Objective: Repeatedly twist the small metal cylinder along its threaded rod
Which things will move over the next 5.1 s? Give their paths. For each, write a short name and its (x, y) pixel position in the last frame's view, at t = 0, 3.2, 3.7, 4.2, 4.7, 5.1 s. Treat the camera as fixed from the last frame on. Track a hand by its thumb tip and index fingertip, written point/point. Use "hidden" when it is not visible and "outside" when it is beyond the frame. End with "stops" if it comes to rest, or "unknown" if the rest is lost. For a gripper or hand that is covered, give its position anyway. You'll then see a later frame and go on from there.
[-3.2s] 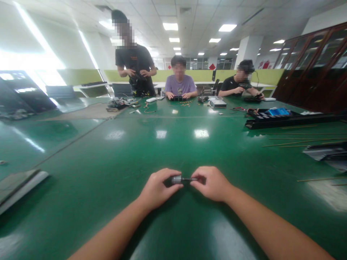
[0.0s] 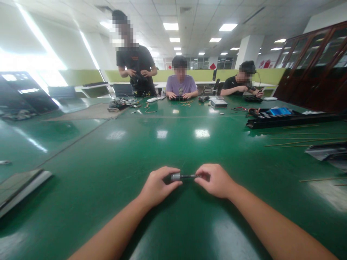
metal cylinder on threaded rod: (177, 177) hidden hidden (110, 183) (189, 177) (192, 183)
right hand: (197, 180)/(196, 179) (195, 196)/(187, 188) (195, 196)/(185, 186) (196, 197)/(186, 186) (205, 191)/(199, 170) (204, 195)/(198, 176)

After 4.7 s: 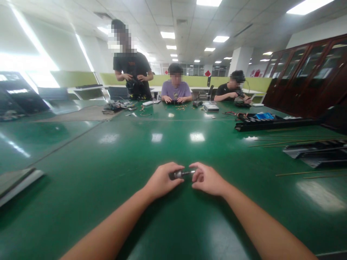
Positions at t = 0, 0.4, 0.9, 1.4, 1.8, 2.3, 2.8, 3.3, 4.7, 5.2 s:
metal cylinder on threaded rod: (179, 174) (182, 179) stops
left hand: (182, 180)/(185, 169) (183, 185)/(184, 176) (184, 186)/(184, 178) (184, 186)/(185, 178) (185, 186)/(186, 179) (187, 186)/(187, 178) (186, 185)/(186, 177) stops
right hand: (194, 186)/(189, 168) (192, 190)/(188, 173) (191, 186)/(187, 178) (191, 185)/(187, 181) (192, 185)/(187, 181) (191, 184)/(188, 183) stops

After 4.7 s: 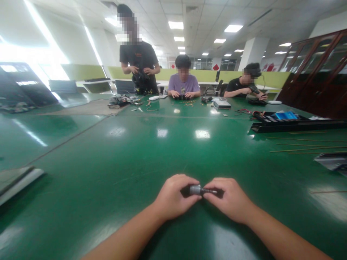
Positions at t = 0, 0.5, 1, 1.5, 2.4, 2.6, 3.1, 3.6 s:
left hand: (199, 197)/(200, 186) (199, 196)/(199, 185) (199, 196)/(199, 185) (198, 196)/(198, 185) (197, 193)/(197, 183) (197, 193)/(197, 183) (197, 192)/(197, 182) (196, 190)/(196, 181)
right hand: (206, 195)/(204, 196) (205, 193)/(203, 195) (206, 192)/(203, 193) (206, 192)/(204, 193) (208, 191)/(205, 191) stops

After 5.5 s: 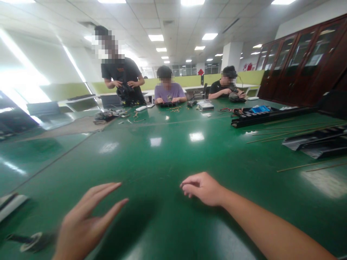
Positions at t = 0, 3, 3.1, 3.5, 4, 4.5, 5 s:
metal cylinder on threaded rod: (36, 242) hidden hidden (173, 176) (173, 182) stops
right hand: (182, 188)/(180, 191) (180, 182)/(183, 194) (180, 184)/(180, 188) (186, 187)/(182, 171) (186, 192)/(181, 181) stops

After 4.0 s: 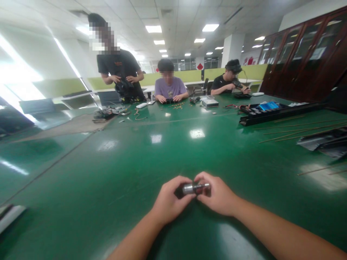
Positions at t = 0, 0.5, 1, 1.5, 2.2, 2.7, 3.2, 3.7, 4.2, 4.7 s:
right hand: (201, 197)/(195, 186) (202, 196)/(196, 186) (202, 196)/(196, 189) (201, 195)/(198, 193) (202, 196)/(200, 196) (201, 195)/(200, 195) stops

